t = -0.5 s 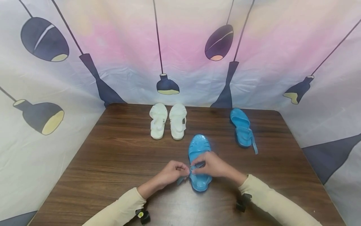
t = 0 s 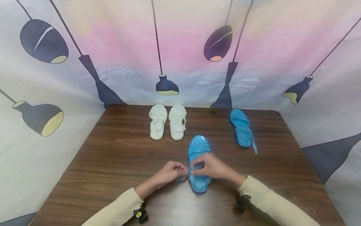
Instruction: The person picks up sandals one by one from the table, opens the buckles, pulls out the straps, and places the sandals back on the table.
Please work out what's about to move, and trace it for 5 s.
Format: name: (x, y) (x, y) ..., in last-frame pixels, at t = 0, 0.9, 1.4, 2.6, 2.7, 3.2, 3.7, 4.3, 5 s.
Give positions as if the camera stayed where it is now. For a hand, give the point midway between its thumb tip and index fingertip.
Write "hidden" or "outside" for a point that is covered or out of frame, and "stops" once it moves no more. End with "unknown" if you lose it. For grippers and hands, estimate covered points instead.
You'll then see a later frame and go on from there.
left hand: (183, 173) (184, 174) (183, 175) (184, 173) (184, 173) (184, 175) (184, 172) (186, 165) (176, 172)
right hand: (186, 172) (186, 172) (186, 172) (186, 172) (185, 171) (186, 170) (186, 172) (187, 172) (191, 166)

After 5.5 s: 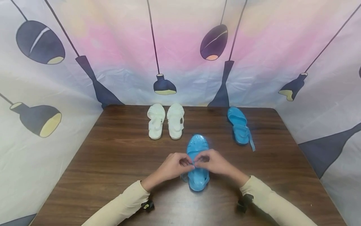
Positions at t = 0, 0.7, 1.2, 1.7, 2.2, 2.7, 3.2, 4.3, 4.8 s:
right hand: (189, 164) (192, 164) (200, 161) (188, 164) (190, 166) (196, 163) (200, 158) (193, 151) (202, 167)

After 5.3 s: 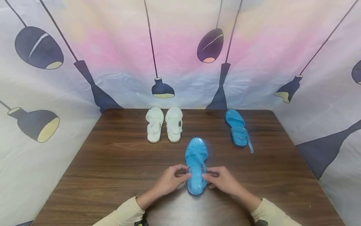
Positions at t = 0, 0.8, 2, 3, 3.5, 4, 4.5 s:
blue jelly sandal: (196, 166) (201, 160) (216, 132) (218, 125) stops
left hand: (186, 173) (191, 166) (206, 135) (210, 129) (210, 128) (211, 128) (208, 125)
right hand: (198, 174) (203, 165) (218, 134) (240, 127) (242, 129) (247, 127) (250, 126)

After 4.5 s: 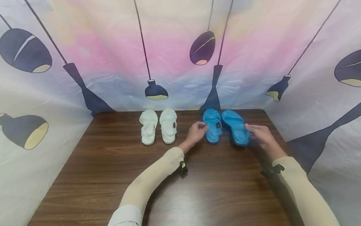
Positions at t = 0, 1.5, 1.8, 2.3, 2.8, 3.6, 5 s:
blue jelly sandal: (236, 127) (202, 147) (197, 155) (194, 162) (192, 165) stops
left hand: (202, 125) (196, 151) (191, 159) (186, 166) (183, 169) (194, 172) (195, 174)
right hand: (243, 125) (206, 148) (201, 155) (197, 165) (195, 171) (199, 177) (196, 174)

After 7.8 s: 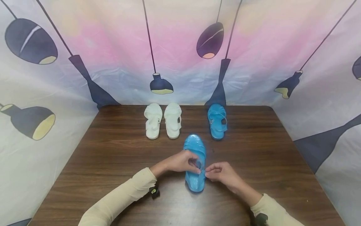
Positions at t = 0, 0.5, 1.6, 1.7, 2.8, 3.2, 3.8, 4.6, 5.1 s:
left hand: (194, 172) (195, 172) (197, 170) (198, 169) (197, 170) (197, 169) (192, 167) (194, 168) (187, 165)
right hand: (201, 173) (200, 171) (201, 169) (202, 168) (203, 164) (208, 164) (204, 170) (194, 168) (196, 169)

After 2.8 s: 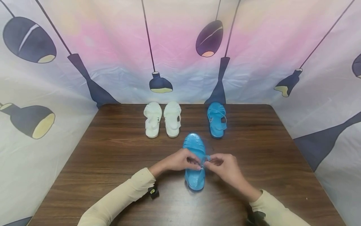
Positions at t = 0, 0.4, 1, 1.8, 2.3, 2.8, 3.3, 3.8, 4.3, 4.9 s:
left hand: (197, 168) (196, 168) (192, 166) (193, 167) (187, 164) (194, 164) (188, 160) (197, 164) (193, 166) (190, 161)
right hand: (203, 162) (207, 163) (204, 169) (193, 167) (195, 168) (196, 167) stops

